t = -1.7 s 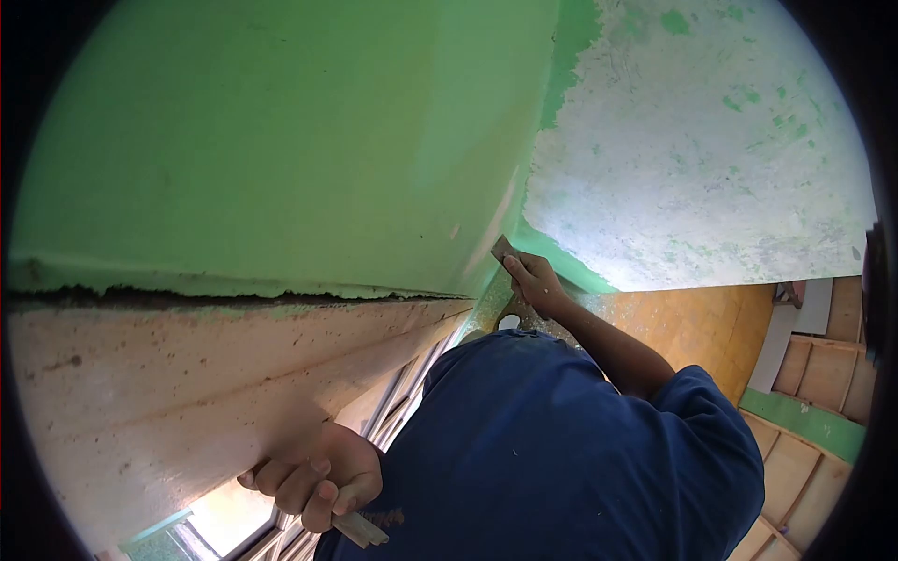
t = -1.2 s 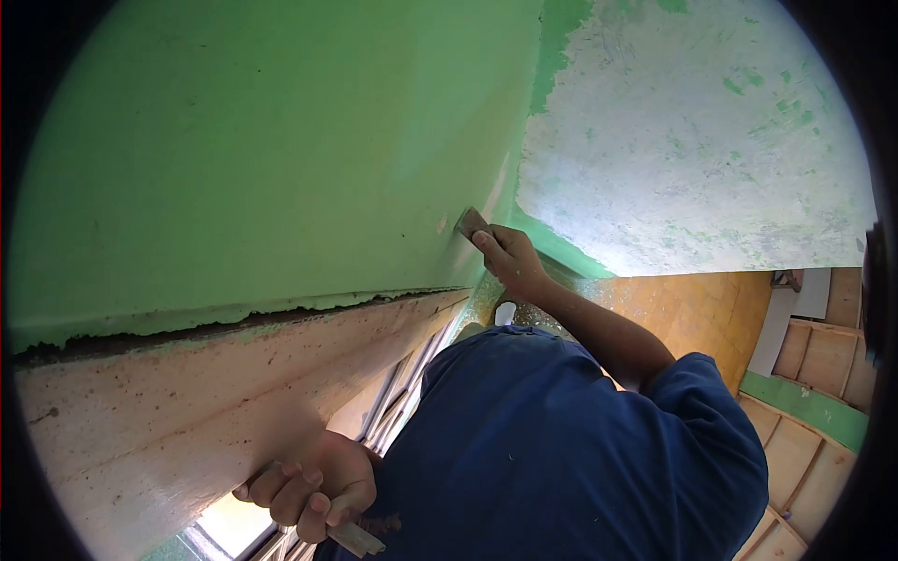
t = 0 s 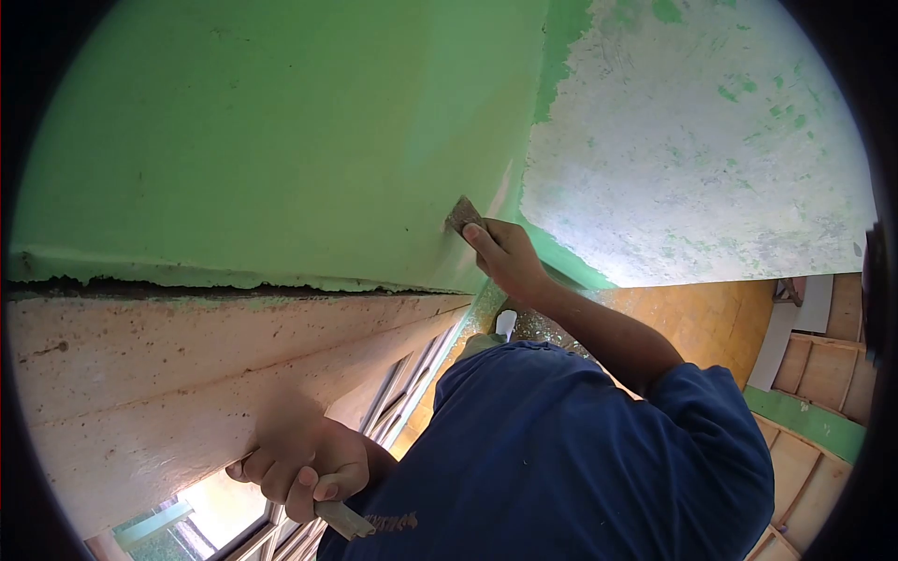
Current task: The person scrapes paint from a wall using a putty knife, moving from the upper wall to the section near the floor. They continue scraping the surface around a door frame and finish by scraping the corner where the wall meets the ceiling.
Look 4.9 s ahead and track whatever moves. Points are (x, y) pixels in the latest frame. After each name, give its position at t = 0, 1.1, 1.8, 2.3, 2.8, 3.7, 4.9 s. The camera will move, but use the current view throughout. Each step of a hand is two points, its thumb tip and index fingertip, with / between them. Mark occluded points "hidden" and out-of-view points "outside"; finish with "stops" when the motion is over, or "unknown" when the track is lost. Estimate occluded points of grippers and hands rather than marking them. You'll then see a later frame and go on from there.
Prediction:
worn green-handled putty knife: (487, 244) (513, 257) (560, 232) (585, 208) (547, 249) (531, 240) (527, 223)
tool with pale hollow handle: (337, 515) (337, 506) (321, 474) (342, 431) (345, 422) (355, 429) (354, 435)
left hand: (317, 498)/(304, 469) (322, 485)/(304, 461) (289, 443)/(284, 432) (308, 390)/(310, 386) (313, 384)/(314, 384) (318, 390)/(317, 389) (325, 398)/(322, 392)
right hand: (468, 228)/(479, 256) (502, 232)/(505, 257) (551, 207)/(553, 230) (571, 188)/(580, 208) (527, 234)/(533, 248) (506, 216)/(517, 234) (501, 194)/(514, 217)

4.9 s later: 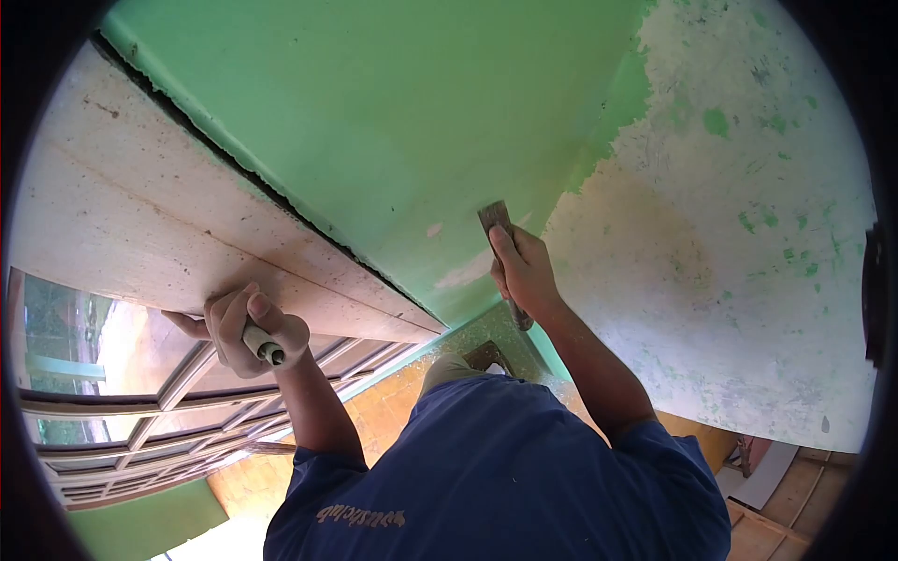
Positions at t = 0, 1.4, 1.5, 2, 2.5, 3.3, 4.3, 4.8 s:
worn green-handled putty knife: (508, 265) (500, 295) (496, 261) (523, 322) (532, 328) (534, 218) (517, 267) (516, 267)
right hand: (497, 230)/(500, 256) (487, 263)/(490, 288) (483, 225)/(487, 253) (522, 289)/(519, 308) (528, 309)/(525, 330) (521, 193)/(529, 227) (509, 248)/(513, 266) (507, 246)/(512, 267)

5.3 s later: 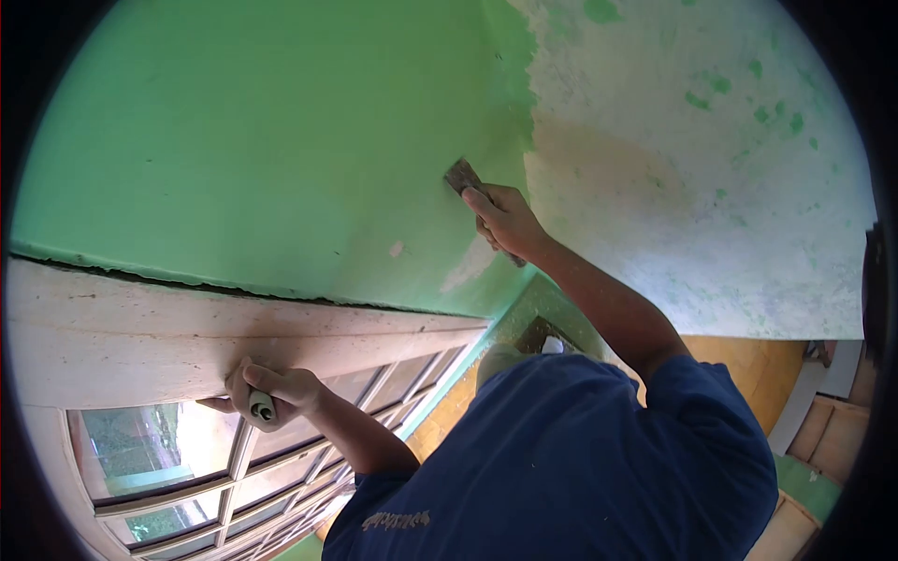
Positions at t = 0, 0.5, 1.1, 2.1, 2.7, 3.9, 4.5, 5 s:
worn green-handled putty knife: (485, 210) (524, 295) (529, 282) (500, 238) (558, 302) (544, 297) (529, 267) (523, 281)
left hand: (241, 369)/(253, 363) (249, 362)/(260, 360) (251, 363)/(262, 363) (251, 361)/(262, 360) (253, 362)/(263, 362) (253, 360)/(271, 365) (254, 359)/(269, 361) (259, 354)/(267, 353)
right hand: (471, 192)/(485, 217) (505, 288)/(521, 305) (514, 273)/(529, 291) (485, 227)/(497, 255) (542, 292)/(555, 313) (530, 283)/(543, 303) (516, 251)/(523, 275) (507, 271)/(521, 287)

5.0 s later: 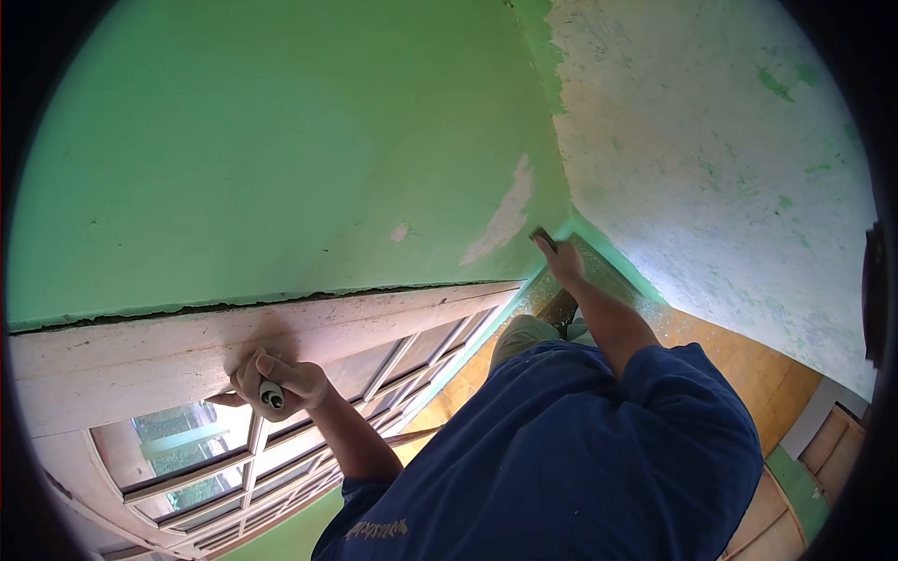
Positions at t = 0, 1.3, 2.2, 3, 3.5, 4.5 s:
worn green-handled putty knife: (554, 251) (518, 250) (510, 244) (540, 258) (538, 279) (502, 294)
tool with pale hollow handle: (269, 393) (271, 390) (270, 394) (272, 419) (275, 434) (274, 429)
left hand: (254, 359)/(264, 355) (256, 356)/(268, 352) (254, 360)/(271, 358) (257, 393)/(269, 384) (260, 410)/(269, 392) (260, 403)/(266, 392)
right hand: (537, 240)/(551, 257) (498, 236)/(513, 257) (496, 233)/(510, 258) (520, 239)/(538, 262) (521, 264)/(535, 285) (494, 268)/(504, 300)

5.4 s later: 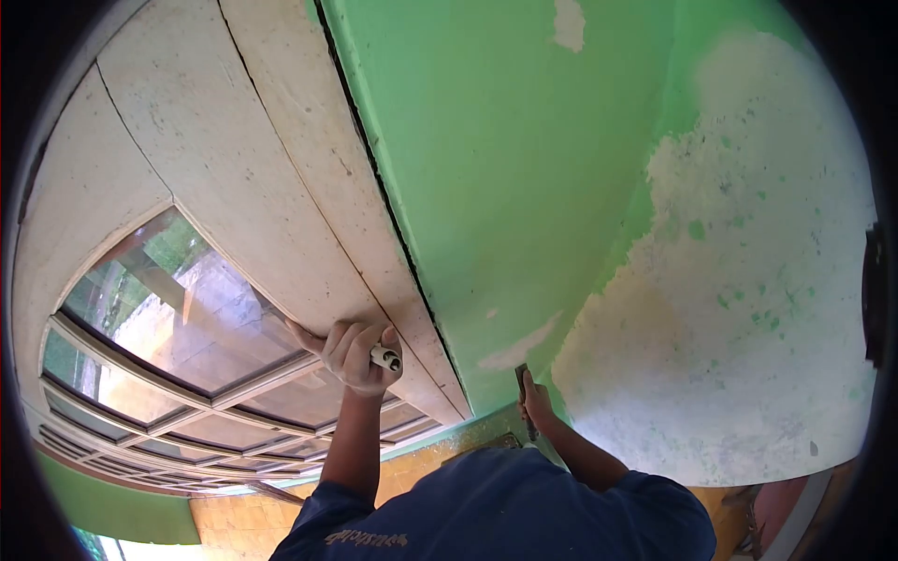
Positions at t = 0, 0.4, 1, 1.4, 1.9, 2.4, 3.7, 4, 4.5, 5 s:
worn green-handled putty knife: (526, 400) (525, 408) (506, 419) (505, 439) (508, 418) (513, 417) (509, 416) (565, 399) (570, 413) (627, 336)
tool with pale hollow handle: (383, 356) (384, 359) (382, 377) (383, 381) (380, 369) (391, 410) (521, 442) (574, 426) (579, 433) (561, 457)
left hand: (387, 323)/(383, 334) (385, 331)/(382, 339) (387, 346)/(380, 355) (386, 349)/(381, 357) (386, 346)/(380, 351) (400, 393)/(406, 393) (518, 419)/(527, 410) (576, 405)/(580, 396) (577, 414)/(582, 395) (560, 444)/(557, 420)
right hand: (528, 372)/(524, 401) (523, 383)/(522, 411) (512, 396)/(503, 413) (513, 419)/(505, 427) (511, 402)/(507, 403) (522, 398)/(501, 401) (589, 386)/(578, 377) (629, 376)/(609, 366) (605, 420)/(599, 404) (662, 354)/(667, 332)

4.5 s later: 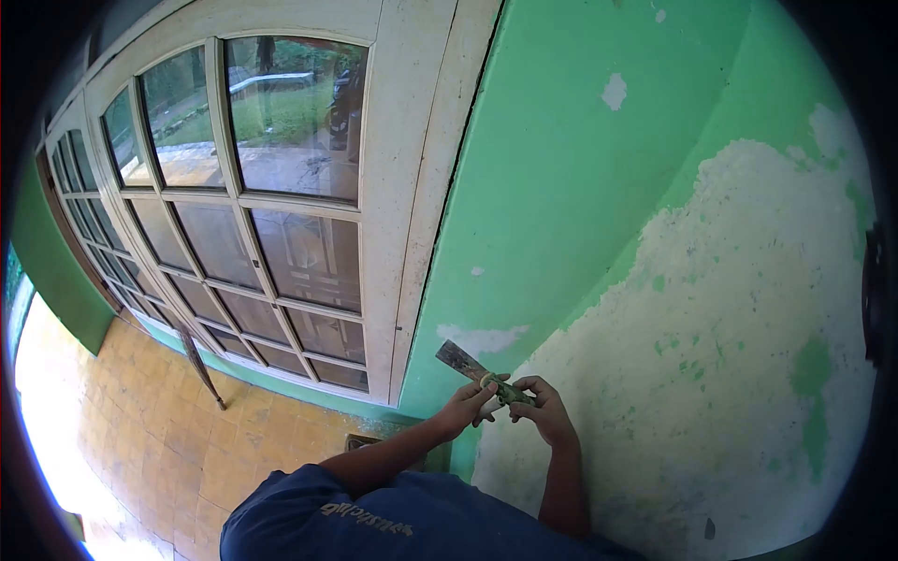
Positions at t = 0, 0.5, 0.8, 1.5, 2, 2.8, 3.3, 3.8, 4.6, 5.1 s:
worn green-handled putty knife: (490, 381) (567, 315) (660, 254) (585, 135) (567, 130) (599, 153) (592, 100) (628, 20) outside outside
tool with pale hollow handle: (487, 407) (460, 414) (424, 409) (347, 408) (352, 392) (352, 379) (354, 358) (338, 337) (325, 308) (328, 304)
left hand: (494, 384)/(507, 379) (468, 395)/(476, 383) (426, 389)/(437, 380) (347, 386)/(362, 390) (351, 373)/(368, 393) (349, 357)/(369, 385) (354, 333)/(375, 364) (334, 312)/(350, 341) (327, 295)/(337, 309) (323, 293)/(344, 303)
right hand: (515, 404)/(517, 390) (589, 345)/(600, 333) (723, 243)/(720, 227) (631, 105)/(621, 115) (624, 105)/(615, 120) (689, 155)/(661, 148) (682, 112)/(642, 101) (734, 141)/(651, 24) outside outside

